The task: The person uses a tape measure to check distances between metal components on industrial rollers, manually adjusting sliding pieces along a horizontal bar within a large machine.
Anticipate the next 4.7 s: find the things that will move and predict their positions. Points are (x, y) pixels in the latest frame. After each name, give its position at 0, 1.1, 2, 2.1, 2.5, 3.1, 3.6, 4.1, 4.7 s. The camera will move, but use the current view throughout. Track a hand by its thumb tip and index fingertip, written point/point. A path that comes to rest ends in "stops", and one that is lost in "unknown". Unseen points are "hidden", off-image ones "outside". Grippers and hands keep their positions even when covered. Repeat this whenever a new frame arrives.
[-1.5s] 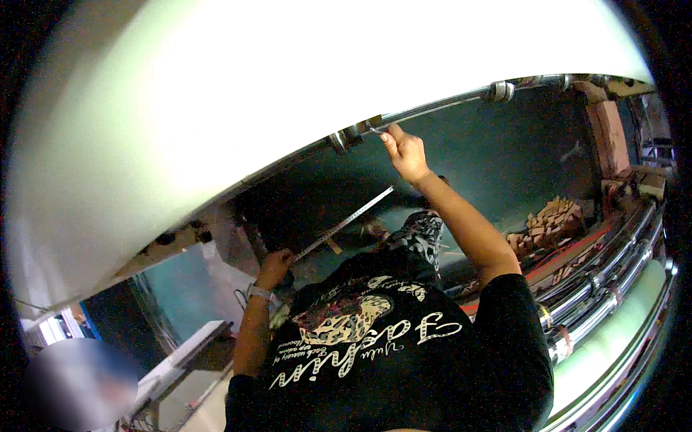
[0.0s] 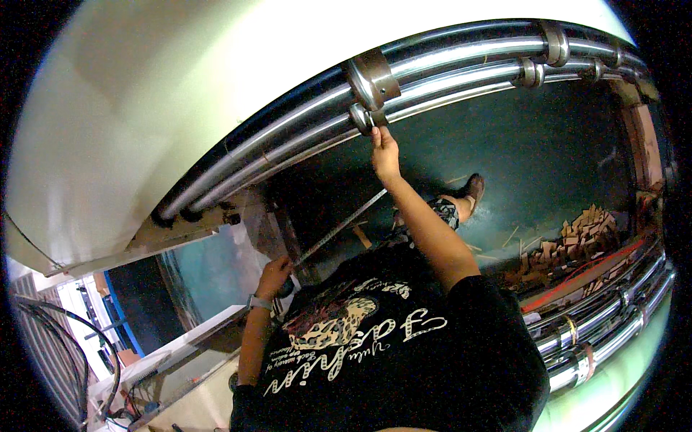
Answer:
green tape measure: (283, 286) (293, 291) (303, 293) (309, 294) (337, 299) (346, 264) (345, 211) (395, 143) (382, 145)
metal hex key: (373, 123) (373, 122) (370, 123) (368, 123) (373, 121) (400, 112) (418, 115) (563, 71) (543, 62)
small steel shaft collar: (368, 117) (365, 117) (367, 115) (366, 115) (383, 122) stops
left hand: (291, 264)/(289, 263) (297, 272)/(294, 272) (308, 272)/(305, 271) (313, 271)/(310, 270) (336, 268)/(334, 266) (345, 241)/(343, 239) (351, 190)/(348, 187) (406, 114)/(403, 113) (397, 120)/(395, 117)
right hand: (374, 127)/(372, 134) (373, 131)/(372, 136) (373, 127)/(374, 141) (374, 126)/(376, 141) (381, 119)/(378, 110) (400, 113)/(409, 113) (421, 115)/(431, 108) (556, 72)/(549, 72) (544, 64)/(545, 69)

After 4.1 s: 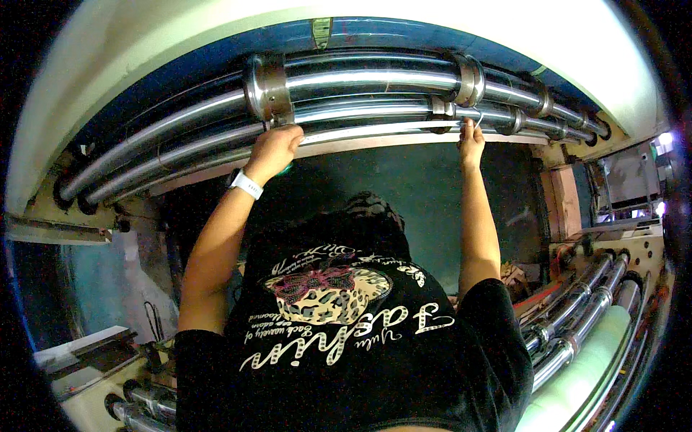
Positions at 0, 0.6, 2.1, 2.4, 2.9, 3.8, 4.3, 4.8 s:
green tape measure: (282, 166) (270, 168) (243, 158) (242, 158) (243, 159) (261, 157) (245, 156) (248, 157)
metal hex key: (477, 120) (458, 112) (474, 116) stops
left hand: (300, 138)/(298, 138) (291, 144)/(290, 142) (266, 132)/(265, 132) (268, 132)/(267, 131) (268, 132)/(267, 134) (292, 142)/(266, 130) (269, 133)/(267, 134) (270, 133)/(269, 134)

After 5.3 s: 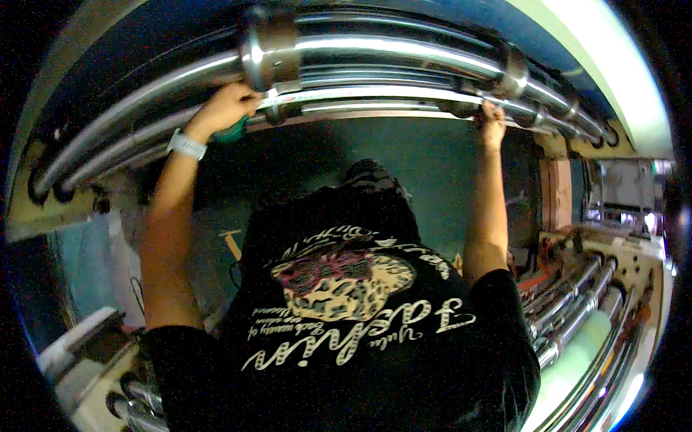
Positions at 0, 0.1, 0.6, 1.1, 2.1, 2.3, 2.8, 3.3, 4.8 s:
green tape measure: (230, 131) (230, 132) (231, 129) (242, 135) (242, 131) (257, 129) (199, 272) (204, 320) (170, 313)
metal hex key: (494, 106) (497, 107) (491, 106) (503, 111) (503, 108) (505, 119) (337, 128) (327, 109) (312, 118)
left hand: (262, 102)/(255, 108) (261, 103)/(255, 107) (259, 104)/(256, 103) (269, 104)/(266, 102) (265, 100)/(267, 100) (275, 111)/(272, 110) (203, 251)/(202, 246) (206, 306)/(205, 304) (173, 289)/(171, 286)
right hand: (486, 103)/(486, 105) (486, 103)/(486, 106) (486, 106)/(486, 110) (494, 102)/(492, 107) (495, 101)/(494, 104) (492, 111)/(492, 116) (354, 134)/(357, 133) (334, 115)/(343, 112) (313, 125)/(317, 130)

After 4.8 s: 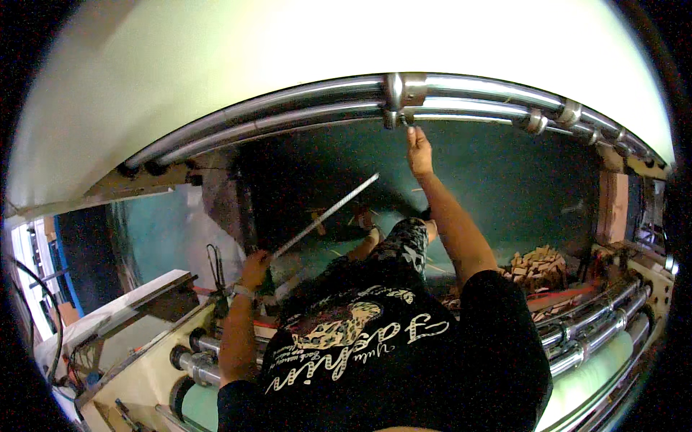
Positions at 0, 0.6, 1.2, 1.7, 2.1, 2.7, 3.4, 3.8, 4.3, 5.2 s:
green tape measure: (264, 279) (348, 154) (349, 140) (357, 130) (361, 133) (363, 128) (331, 129) (354, 125) (348, 120) (417, 146)
metal hex key: (407, 123) (555, 148) (555, 130) (561, 128) (564, 130) (570, 141) (587, 122) (592, 121) (592, 118) (603, 141)
left hand: (269, 258)/(267, 256) (366, 144)/(364, 139) (369, 126)/(367, 120) (378, 109)/(373, 104) (381, 110)/(376, 111) (385, 108)/(380, 105) (356, 96)/(351, 89) (382, 91)/(373, 88) (368, 87)/(362, 85) (438, 121)/(433, 117)
right hand: (408, 129)/(410, 133) (547, 141)/(542, 140) (546, 125)/(546, 127) (554, 120)/(553, 124) (557, 121)/(555, 123) (560, 128)/(556, 127) (574, 111)/(575, 117) (584, 112)/(583, 116) (581, 110)/(580, 113) (597, 129)/(595, 132)

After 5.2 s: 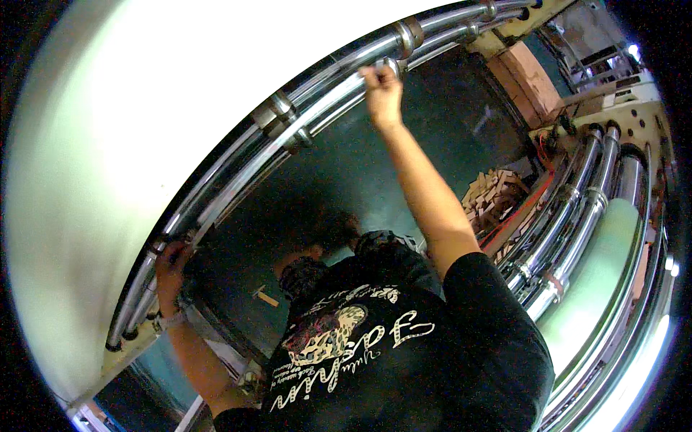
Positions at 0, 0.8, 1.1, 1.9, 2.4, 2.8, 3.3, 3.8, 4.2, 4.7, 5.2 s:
green tape measure: (184, 279) (242, 182) (243, 177) (242, 177) (239, 181) (279, 170) (390, 87) (384, 89) (389, 86) stops
metal hex key: (384, 71) (427, 34) (428, 32) (430, 30) (432, 34) (453, 43) (512, 22) (487, 12) (497, 7) (500, 8) (497, 14)
left hand: (186, 250)/(186, 246) (247, 151)/(240, 148) (251, 143)/(245, 145) (253, 140)/(247, 142) (246, 145)/(241, 145) (285, 138)/(279, 135) (399, 67)/(393, 69) (385, 58)/(377, 56) (389, 53)/(385, 51) stops
right hand: (362, 70)/(364, 75) (419, 34)/(418, 38) (418, 31)/(419, 36) (421, 29)/(422, 35) (421, 33)/(422, 38) (444, 43)/(452, 47) (507, 22)/(507, 22) (490, 14)/(484, 10) (497, 10)/(493, 10) (495, 12)/(494, 11) (500, 18)/(495, 14)

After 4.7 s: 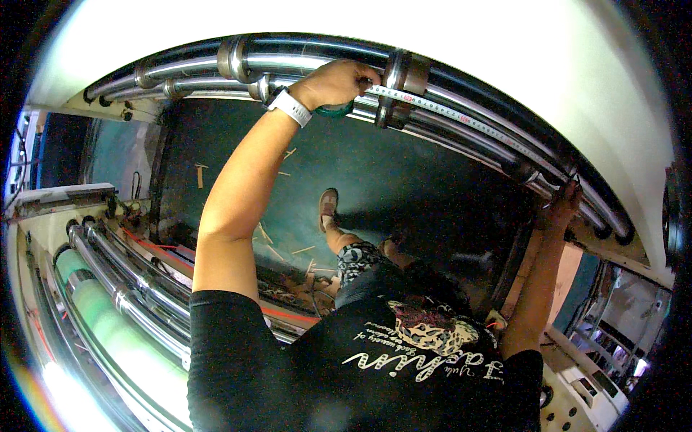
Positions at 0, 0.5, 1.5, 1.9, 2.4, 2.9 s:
green tape measure: (335, 109) (333, 106) (304, 155) (348, 189) (335, 171) (360, 181)
left hand: (369, 87)/(377, 84) (370, 89)/(379, 85) (319, 159)/(329, 166) (364, 200)/(355, 194) (345, 185)/(343, 180) (373, 192)/(375, 193)
right hand: (567, 181)/(568, 181) (570, 197)/(571, 189) (352, 301)/(345, 302) (312, 310)/(305, 309) (295, 309)/(290, 306) (324, 283)/(319, 279)

